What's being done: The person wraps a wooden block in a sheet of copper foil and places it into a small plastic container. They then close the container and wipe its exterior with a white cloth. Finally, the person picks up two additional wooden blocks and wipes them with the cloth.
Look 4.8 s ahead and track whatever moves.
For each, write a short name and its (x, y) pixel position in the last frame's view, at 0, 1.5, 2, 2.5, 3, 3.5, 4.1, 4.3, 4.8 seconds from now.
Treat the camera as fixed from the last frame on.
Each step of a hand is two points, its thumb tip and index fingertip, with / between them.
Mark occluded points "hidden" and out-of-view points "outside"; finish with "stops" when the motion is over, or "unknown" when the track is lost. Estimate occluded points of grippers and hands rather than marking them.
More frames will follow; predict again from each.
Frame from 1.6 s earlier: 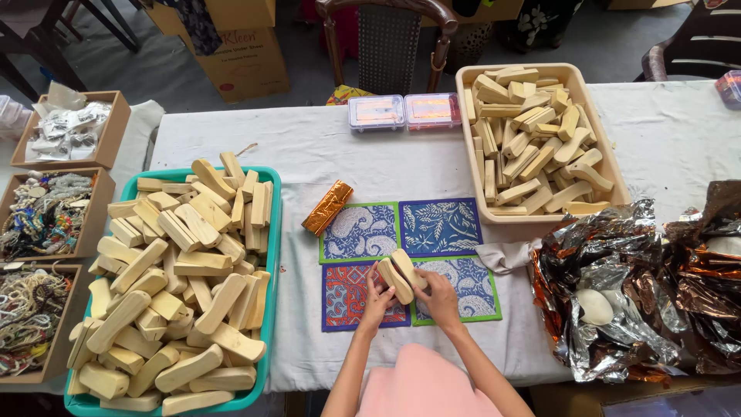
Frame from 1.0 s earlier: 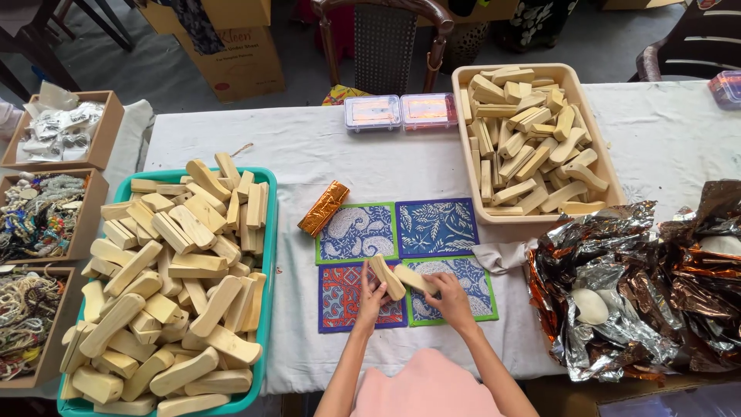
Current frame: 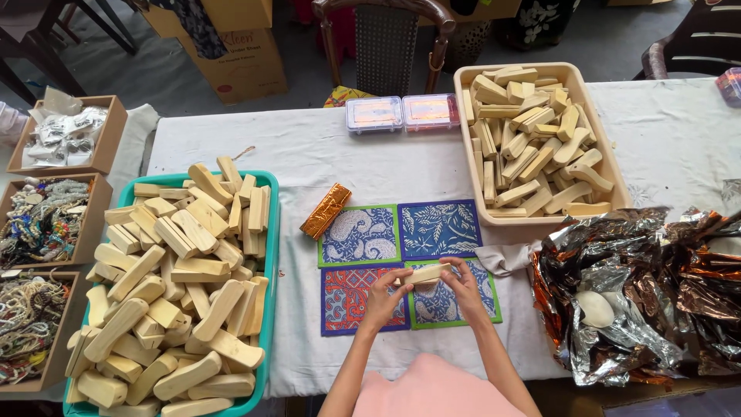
stack of pale wooden blocks: (425, 275) (414, 276) (413, 277) (414, 278) (413, 280) (412, 281) (409, 277) stops
left hand: (412, 286)/(411, 270) (398, 287)/(408, 265) (397, 288)/(405, 266) (399, 284)/(394, 268) (393, 293)/(391, 271) (397, 296)/(391, 268) (391, 278)/(385, 272) (390, 276)/(384, 271) (374, 279)/(379, 278)
right hand: (444, 271)/(443, 261) (430, 289)/(423, 266) (428, 287)/(423, 268) (424, 284)/(427, 261) (428, 292)/(426, 263) (429, 296)/(425, 265) (428, 279)/(429, 270) (427, 275)/(431, 269) (491, 271)/(494, 262)

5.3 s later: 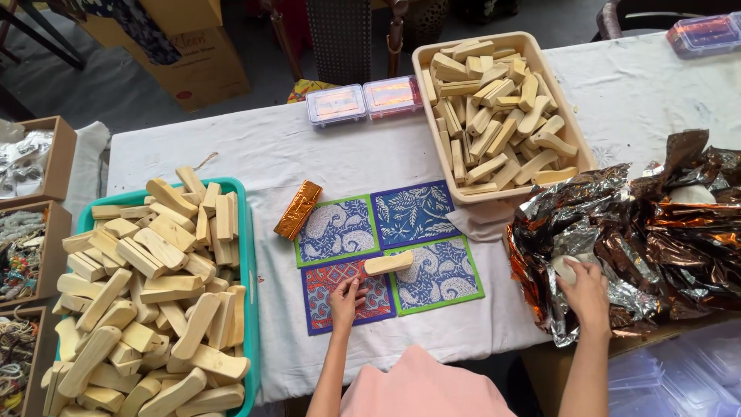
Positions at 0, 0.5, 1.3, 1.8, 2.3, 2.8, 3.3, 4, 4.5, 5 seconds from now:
copper foil sheet: hidden hidden hidden hidden hidden hidden hidden (565, 211) (573, 184) (458, 242)
left hand: (355, 280)/(359, 274) (356, 279)/(360, 273) (355, 281)/(360, 276) (356, 282)/(361, 275) (392, 284)/(375, 278) (541, 237)/(542, 225) (560, 220)/(559, 208) (564, 219)/(556, 215) (583, 182)/(574, 181) (506, 285)/(504, 283)
right hand: (556, 278)/(566, 259) (551, 267)/(557, 258) (553, 272)/(555, 258) (560, 265)/(563, 257) (571, 236)/(569, 226) (571, 279)/(567, 250) (568, 288)/(565, 249) (569, 286)/(571, 249) (569, 286)/(568, 255) (538, 284)/(533, 256)

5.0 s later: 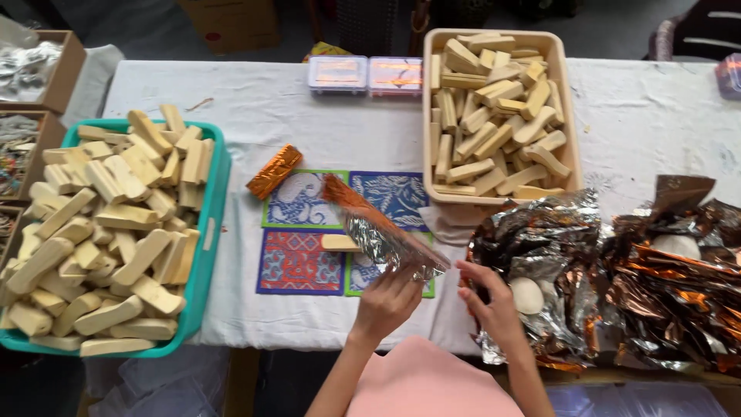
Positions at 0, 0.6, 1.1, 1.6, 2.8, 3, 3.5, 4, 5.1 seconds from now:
stack of pale wooden blocks: (340, 243) (340, 243) (340, 243) (333, 245) (350, 252) (348, 255) (353, 261) (355, 255) (346, 258)
copper foil sheet: (382, 234) (311, 276) (291, 247) (293, 250) (338, 224) (339, 220) (339, 220) (338, 217) (343, 224)
left hand: (419, 285)/(416, 282) (354, 325)/(359, 316) (315, 280)/(304, 258) (322, 284)/(313, 282) (343, 290)/(330, 245) (326, 248)/(323, 237) (344, 273)/(339, 252) (348, 269)/(335, 243) (328, 274)/(316, 236)
right hand: (458, 291)/(461, 263) (361, 285)/(371, 259) (333, 286)/(341, 265) (345, 262)/(336, 226) (358, 268)/(361, 248) (364, 269)/(359, 248) (360, 277)/(358, 242) (368, 264)/(365, 232) (362, 272)/(356, 246)

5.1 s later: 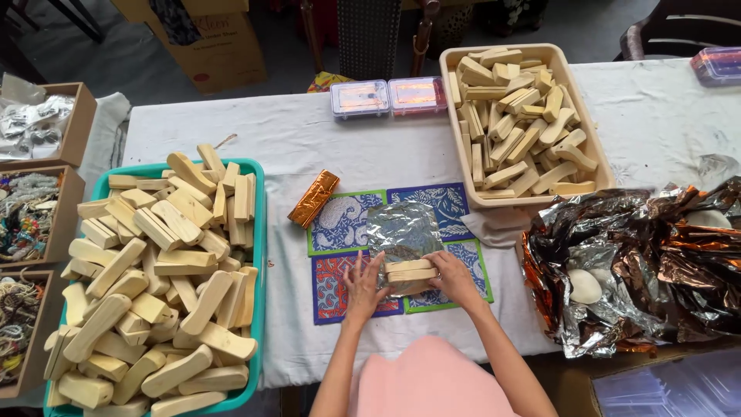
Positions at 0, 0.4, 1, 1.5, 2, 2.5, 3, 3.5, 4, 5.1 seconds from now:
left hand: (393, 288)/(379, 252) (392, 286)/(381, 248) (390, 279)/(387, 254) (389, 282)/(385, 279) (394, 286)/(390, 281) (395, 280)/(390, 266) (396, 277)/(392, 261) (392, 265)/(388, 268) (390, 264)/(387, 266) (408, 279)/(402, 264)
right hand: (430, 283)/(423, 258) (427, 279)/(422, 252) (421, 279)/(419, 249) (422, 279)/(420, 248) (422, 290)/(419, 248) (425, 278)/(419, 252) (427, 271)/(423, 255) (426, 262)/(427, 259) (423, 259)/(424, 257) (413, 278)/(418, 256)

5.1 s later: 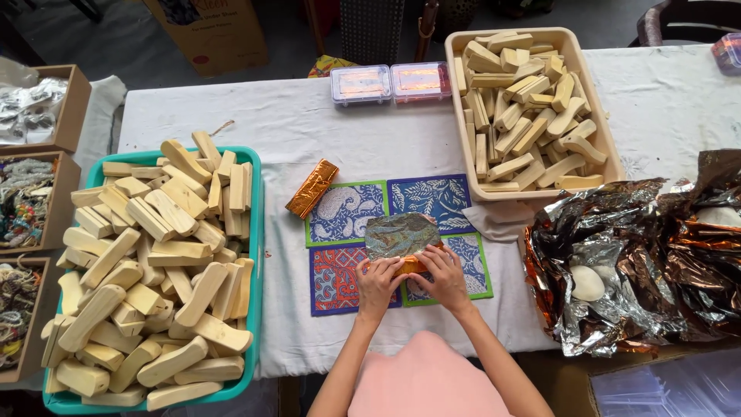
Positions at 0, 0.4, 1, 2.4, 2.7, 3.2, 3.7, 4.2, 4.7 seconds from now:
left hand: (406, 276)/(400, 260) (394, 280)/(401, 256) (389, 272)/(398, 244) (390, 273)/(389, 246) (393, 279)/(382, 248) (393, 271)/(378, 256) (378, 250)/(359, 238) (386, 267)/(386, 244) (388, 257)/(377, 242)
right hand: (411, 275)/(416, 253) (419, 277)/(416, 250) (421, 269)/(414, 240) (427, 265)/(420, 238) (425, 269)/(417, 241) (425, 271)/(424, 239) (431, 265)/(423, 242) (432, 266)/(424, 243) (425, 251)/(426, 231)

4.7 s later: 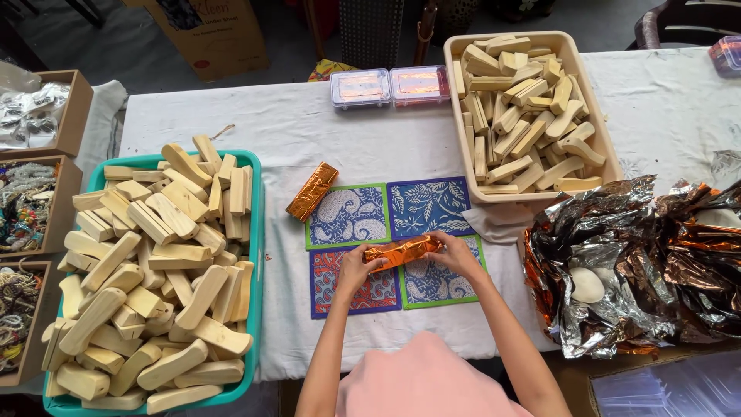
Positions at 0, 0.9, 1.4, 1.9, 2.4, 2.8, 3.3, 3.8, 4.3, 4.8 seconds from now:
copper foil sheet: (402, 251) (408, 246) (404, 247) (399, 251) (397, 251) (399, 256) (402, 261) (404, 263) (410, 268) (410, 266)
left hand: (387, 261)/(376, 246) (394, 265)/(393, 238) (410, 260)/(404, 243) (404, 264)/(405, 250) (401, 265)/(403, 252) (405, 269)/(406, 252) (389, 260)/(374, 236) (391, 258)/(388, 240) (409, 271)/(404, 254) (406, 273)/(403, 254)
right hand: (424, 255)/(426, 235) (417, 250)/(427, 232) (418, 249)/(414, 248) (416, 249)/(413, 241) (412, 250)/(412, 249) (413, 250)/(414, 248) (411, 258)/(414, 254) (410, 257)/(411, 253) (411, 257)/(411, 254) (420, 263)/(420, 256)

